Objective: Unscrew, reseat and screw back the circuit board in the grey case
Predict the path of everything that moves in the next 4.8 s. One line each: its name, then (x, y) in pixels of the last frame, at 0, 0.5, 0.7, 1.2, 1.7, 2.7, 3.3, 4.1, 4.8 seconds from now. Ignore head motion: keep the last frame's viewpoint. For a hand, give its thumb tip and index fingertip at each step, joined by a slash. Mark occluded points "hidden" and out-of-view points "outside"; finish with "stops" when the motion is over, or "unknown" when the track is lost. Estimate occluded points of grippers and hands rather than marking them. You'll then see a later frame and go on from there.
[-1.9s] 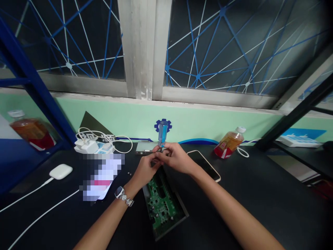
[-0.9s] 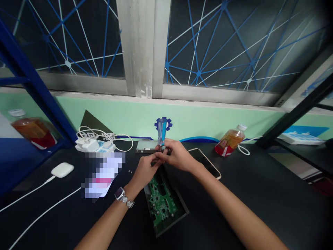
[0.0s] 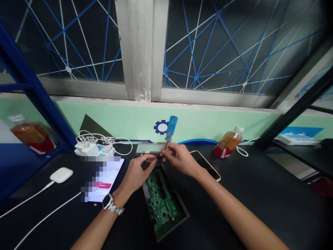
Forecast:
blue-handled screwdriver: (169, 139) (189, 156) (189, 158) (189, 159) (188, 161) (189, 160) (186, 160) (187, 158) (185, 156)
small silver screw: hidden (153, 170) (155, 170) (156, 168) (154, 167) (131, 168) (131, 176) hidden hidden
left hand: (155, 161)/(158, 159) (153, 173)/(154, 170) (154, 171)/(155, 172) (154, 170)/(156, 169) (152, 168)/(153, 169) (130, 166)/(131, 169) (131, 177)/(135, 170) (139, 173)/(143, 169) (152, 166)/(157, 166)
right hand: (162, 151)/(162, 154) (177, 160)/(182, 159) (177, 160)/(183, 160) (178, 162)/(183, 161) (177, 162)/(181, 162) (178, 160)/(180, 161) (174, 163)/(177, 164) stops

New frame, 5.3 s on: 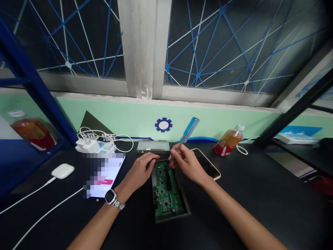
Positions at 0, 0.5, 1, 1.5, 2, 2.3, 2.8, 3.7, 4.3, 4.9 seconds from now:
blue-handled screwdriver: (183, 140) (159, 137) (156, 139) (158, 138) stops
right hand: (172, 151)/(172, 153) (155, 146)/(155, 150) (154, 148)/(154, 152) (155, 142)/(163, 143) (156, 139)/(167, 143) (155, 141)/(164, 145) (154, 140)/(161, 137) (157, 140)/(154, 141) (154, 141)/(166, 146) (156, 147)/(159, 149)

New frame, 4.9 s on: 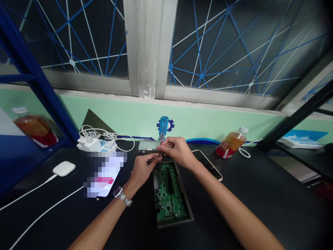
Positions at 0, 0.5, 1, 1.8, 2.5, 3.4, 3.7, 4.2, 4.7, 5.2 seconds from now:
blue-handled screwdriver: (162, 138) (162, 139) (161, 137) (162, 139) (162, 138) (162, 138) (162, 138) (159, 138) (173, 132) (195, 157)
left hand: (161, 159)/(163, 155) (164, 158)/(163, 154) (163, 159)/(164, 157) (165, 159)/(166, 158) (161, 158)/(163, 159) (161, 158)/(163, 159) (164, 159)/(165, 158) (160, 159)/(160, 158) (154, 161)/(157, 159) (157, 176)/(159, 175)
right hand: (158, 148)/(161, 150) (160, 148)/(158, 151) (158, 148)/(161, 149) (157, 150)/(161, 151) (157, 151)/(155, 150) (156, 154)/(153, 151) (159, 151)/(161, 151) (160, 154)/(161, 154) (166, 147)/(165, 145) (180, 162)/(187, 161)

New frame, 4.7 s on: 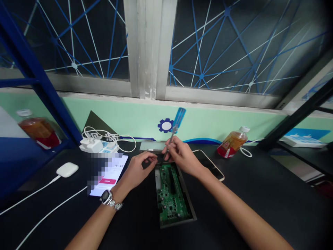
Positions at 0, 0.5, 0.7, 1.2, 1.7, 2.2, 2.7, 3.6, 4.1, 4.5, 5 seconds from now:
blue-handled screwdriver: (174, 132) (196, 157) (196, 158) (197, 158) (196, 159) (203, 157) (199, 157) (192, 161) (183, 176) (180, 161) (180, 161)
green circuit board: (172, 193) (172, 193) (172, 193) (172, 193) (172, 193) (172, 193) (172, 193) (172, 193) (172, 193) (166, 190) (160, 192)
small silver screw: hidden (160, 172) (161, 172) (161, 170) (162, 169) (145, 167) (135, 171) hidden hidden hidden hidden
left hand: (156, 161)/(158, 159) (159, 176)/(161, 175) (158, 175)/(161, 175) (159, 171)/(160, 170) (160, 172)/(161, 174) (143, 167)/(145, 170) (133, 173)/(137, 170) (149, 166)/(152, 162) (159, 160)/(162, 161) (157, 160)/(160, 160) (155, 157)/(158, 160)
right hand: (167, 147)/(166, 145) (182, 161)/(188, 161) (181, 162)/(187, 162) (183, 161)/(189, 161) (184, 162)/(189, 161) (188, 158)/(194, 158) (185, 160)/(190, 160) (187, 158)/(189, 169) (181, 173)/(188, 183) (168, 180)/(174, 180) (164, 180)/(167, 184)

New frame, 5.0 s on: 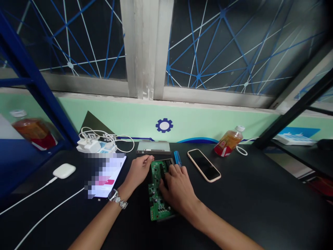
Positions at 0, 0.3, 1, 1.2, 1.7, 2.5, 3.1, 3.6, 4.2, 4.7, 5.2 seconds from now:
green circuit board: (159, 191) (153, 193) (147, 196) (151, 187) (156, 170) (164, 164) (168, 154) (171, 169) (170, 158) (173, 163) (171, 167)
left hand: (153, 157)/(156, 160) (152, 155)/(155, 159) (149, 150)/(151, 154) (137, 143)/(148, 145) (156, 157)/(160, 156) (152, 160)/(151, 143) (150, 160)/(147, 159) (165, 169)/(165, 174) (159, 162)/(155, 167) (153, 161)/(154, 153) (163, 167)/(158, 160)
right hand: (163, 179)/(166, 183) (157, 180)/(161, 183) (150, 181)/(156, 188) (154, 171)/(159, 179) (169, 160)/(160, 162) (169, 168)/(165, 159) (187, 155)/(178, 176) (165, 183)/(172, 172) (171, 171)/(173, 173) (185, 164)/(176, 158) (168, 185)/(167, 157)

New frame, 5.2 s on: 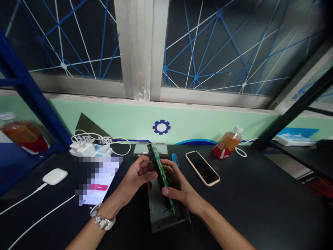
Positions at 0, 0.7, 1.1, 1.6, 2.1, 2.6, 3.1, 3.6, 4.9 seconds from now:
green circuit board: (162, 177) (159, 169) (158, 167) (156, 182) (158, 173) (158, 167) (156, 158) (157, 168) (161, 169)
left hand: (158, 173)/(153, 164) (152, 167)/(155, 154) (147, 169)/(154, 158) (161, 206)/(169, 175) (151, 176)/(141, 143) (148, 166)/(144, 164) (142, 160)/(144, 158) (146, 166)/(150, 158) (151, 171)/(157, 161)
right hand: (162, 192)/(162, 162) (167, 179)/(162, 159) (173, 167)/(167, 156) (172, 173)/(165, 158) (168, 177)/(168, 180) (170, 170)/(172, 177) (170, 167)/(168, 168) (174, 169)/(172, 148) (168, 171)/(164, 157)

